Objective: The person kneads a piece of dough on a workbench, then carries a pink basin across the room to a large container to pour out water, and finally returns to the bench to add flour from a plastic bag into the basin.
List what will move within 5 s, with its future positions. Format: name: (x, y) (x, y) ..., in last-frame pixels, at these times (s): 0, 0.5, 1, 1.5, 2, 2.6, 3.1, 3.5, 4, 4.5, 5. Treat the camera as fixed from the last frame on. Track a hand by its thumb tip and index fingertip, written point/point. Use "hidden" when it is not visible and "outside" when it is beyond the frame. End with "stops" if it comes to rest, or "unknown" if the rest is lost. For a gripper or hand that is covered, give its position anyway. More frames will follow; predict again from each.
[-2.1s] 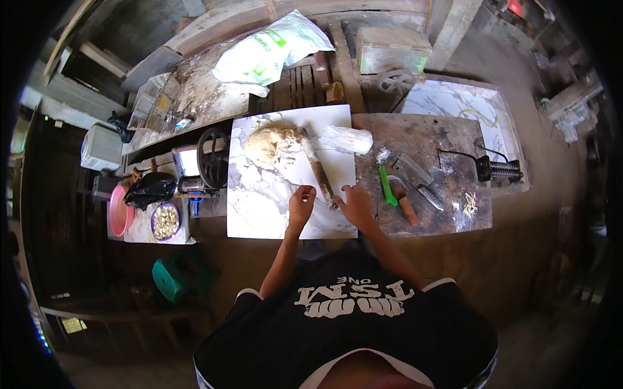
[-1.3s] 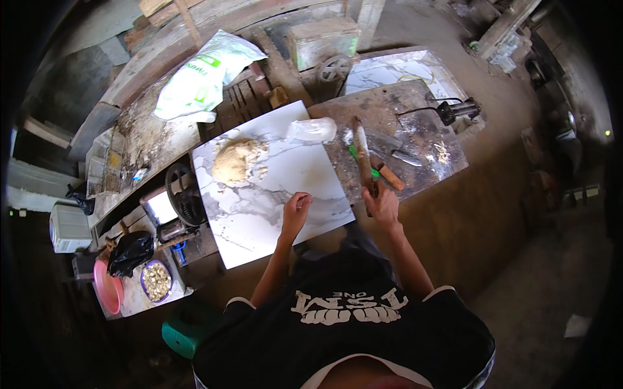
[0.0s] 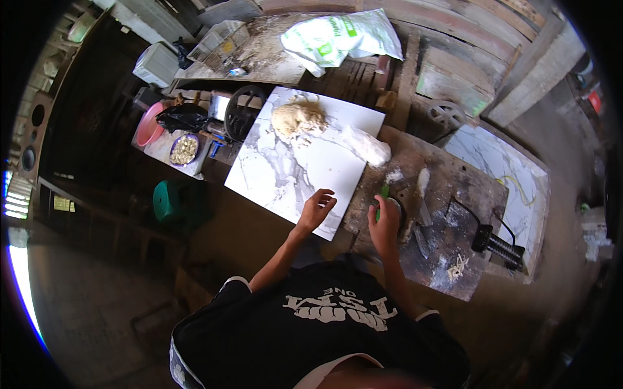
lump of pale dough: (296, 118) (296, 118) (312, 131) (320, 134) (328, 133) (324, 136) (292, 148) (290, 149) (299, 143) (301, 144) (308, 149)
left hand: (335, 203)/(333, 196) (323, 188)/(305, 158) (353, 186)/(348, 146) (362, 184)/(354, 150) (351, 167)/(347, 135) (346, 177)/(343, 145) (334, 197)/(325, 168) (332, 195)/(335, 166) (334, 188)/(333, 166) (333, 181)/(339, 145) (333, 189)/(341, 158)
right hand: (372, 212)/(378, 201) (345, 205)/(358, 181) (361, 186)/(371, 155) (371, 184)/(376, 159) (363, 163)/(377, 146) (359, 173)/(373, 158) (355, 195)/(361, 177) (341, 204)/(353, 172) (340, 194)/(352, 173) (340, 191)/(356, 156) (343, 194)/(353, 162)

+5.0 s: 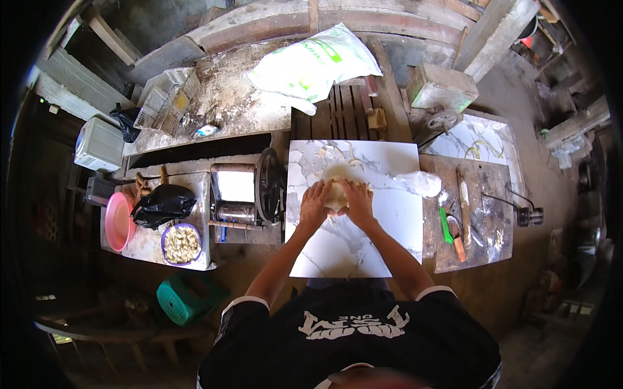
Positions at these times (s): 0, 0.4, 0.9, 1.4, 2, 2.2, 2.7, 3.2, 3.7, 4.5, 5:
lump of pale dough: (336, 194) (333, 178) stops
pink plastic basin: (120, 221) (120, 221) (120, 221) (120, 221) (120, 221) (120, 221) (120, 221) (126, 214) (123, 224) (112, 236) (135, 269)
left hand: (331, 214)/(329, 183) (333, 190)/(328, 164) (282, 279)/(280, 281) (235, 293)/(238, 292) (215, 274)/(215, 272) (208, 273)/(209, 271) (188, 243)/(184, 250) (178, 244)/(176, 251) (183, 256)/(184, 263) (152, 246)/(152, 251) (184, 216)/(179, 219)
right hand: (342, 215)/(341, 182) (342, 190)/(342, 162) (315, 243)/(317, 239) (252, 259)/(253, 255) (226, 237)/(224, 233) (222, 228)/(218, 224) (205, 202)/(205, 190) (213, 181)/(216, 170) (220, 186)/(222, 180) (221, 173)/(225, 170) (307, 226)/(314, 221)

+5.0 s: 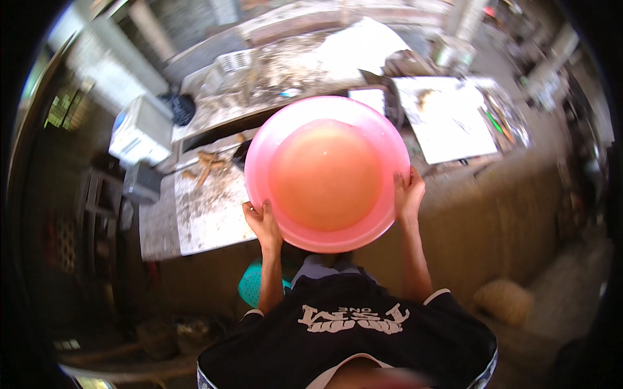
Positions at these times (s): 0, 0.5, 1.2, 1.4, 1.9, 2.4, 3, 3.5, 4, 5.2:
pink plastic basin: (326, 174) (468, 190) (538, 194) (543, 188) (563, 180) (571, 161) (573, 132) (566, 106) (550, 80) (510, 31)
left hand: (266, 203)/(260, 207) (352, 167)/(345, 167) (451, 167)/(446, 163) (461, 164)/(458, 160) (489, 165)/(486, 160) (508, 152)/(505, 147) (510, 136)/(507, 134) (505, 116)/(504, 116) (499, 97)/(498, 98) (474, 51)/(472, 52)
right hand: (399, 176)/(401, 172) (459, 224)/(465, 224) (484, 261)/(486, 266) (491, 253)/(492, 258) (523, 240)/(524, 244) (537, 219)/(537, 223) (550, 179)/(551, 184) (547, 143)/(548, 145) (534, 107)/(533, 108) (504, 56)/(506, 60)

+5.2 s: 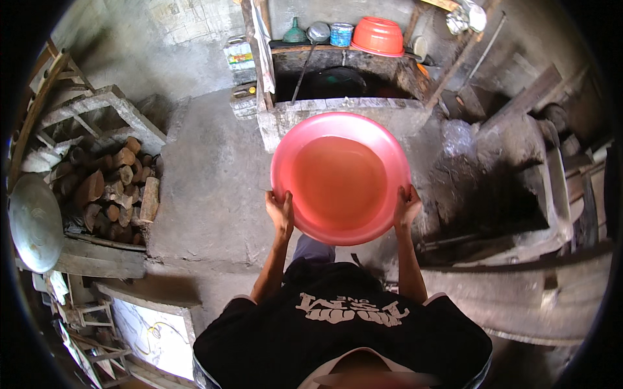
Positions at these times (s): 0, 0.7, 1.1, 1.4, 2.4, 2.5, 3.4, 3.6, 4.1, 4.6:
pink plastic basin: (340, 178) (339, 136) (344, 148) (349, 146) (346, 141) (342, 138) (350, 128) (370, 132) (358, 130) (360, 127)
left hand: (288, 192)/(279, 196) (298, 157)/(290, 162) (312, 178)/(307, 181) (316, 172)/(311, 174) (308, 166)/(310, 171) (304, 165)/(311, 170) (325, 167)/(331, 170) (343, 168)/(348, 171) (329, 163)/(332, 168) (342, 140)/(328, 144)
right hand: (402, 190)/(405, 198) (392, 137)/(394, 143) (393, 135)/(393, 135) (394, 130)/(392, 130) (378, 111)/(373, 108) (374, 108)/(367, 105) (377, 97)/(379, 92) (391, 99)/(395, 95) (391, 107)/(386, 103) (409, 130)/(412, 124)

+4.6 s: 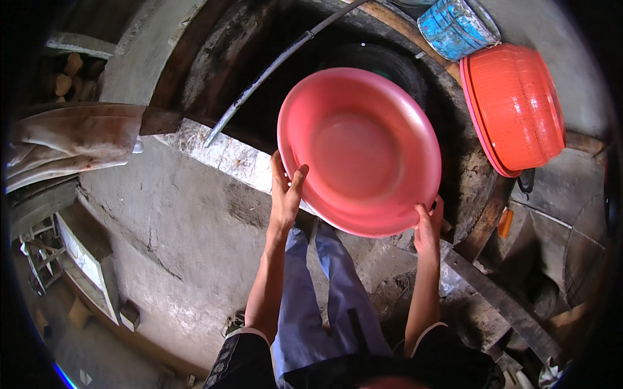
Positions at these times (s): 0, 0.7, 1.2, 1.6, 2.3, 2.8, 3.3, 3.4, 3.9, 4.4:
pink plastic basin: (358, 153) (357, 103) (388, 99) (410, 118) (377, 107) (371, 92) (364, 96) (355, 87) (361, 90) (379, 103)
left hand: (307, 168)/(292, 152) (334, 155)/(326, 140) (364, 126)/(356, 104) (388, 130)/(383, 109) (341, 125)/(332, 116) (340, 131)/(342, 133) (342, 138)/(343, 138) (337, 133)/(339, 132) (337, 136)/(339, 133) (356, 148)/(357, 145)
right hand: (417, 206)/(431, 194) (408, 167)/(426, 163) (404, 169)/(408, 160) (399, 185)/(404, 176) (392, 164)/(406, 167) (383, 143)/(398, 139) (381, 146)/(386, 140) (375, 138)/(380, 132) (378, 144)/(383, 138) (392, 160)/(396, 154)

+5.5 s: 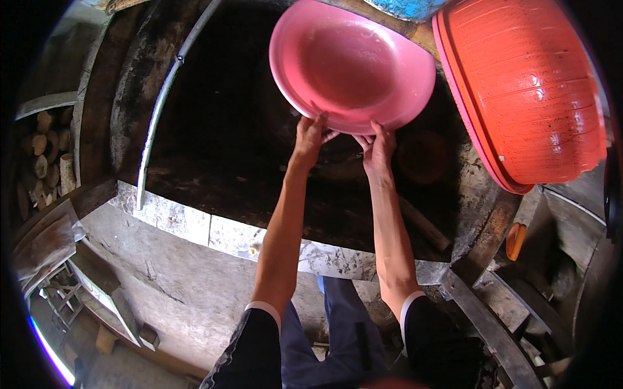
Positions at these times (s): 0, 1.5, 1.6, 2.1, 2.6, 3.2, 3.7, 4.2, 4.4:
pink plastic basin: (350, 66) (370, 80) (363, 87) (348, 67) (329, 78) (325, 86) (351, 95) (305, 108) (296, 129)
left hand: (325, 114)/(327, 110) (344, 128)/(345, 123) (333, 140)/(337, 137) (318, 116)/(319, 110) (300, 131)/(300, 127) (299, 143)/(299, 137) (328, 155)/(329, 149) (297, 190)/(295, 181) (306, 212)/(292, 202)
right hand: (375, 123)/(383, 115) (394, 141)/(400, 134) (384, 151)/(390, 144) (370, 125)/(378, 117) (353, 137)/(359, 129) (349, 147)/(355, 139) (379, 159)/(383, 150) (352, 180)/(356, 167) (349, 202)/(355, 185)

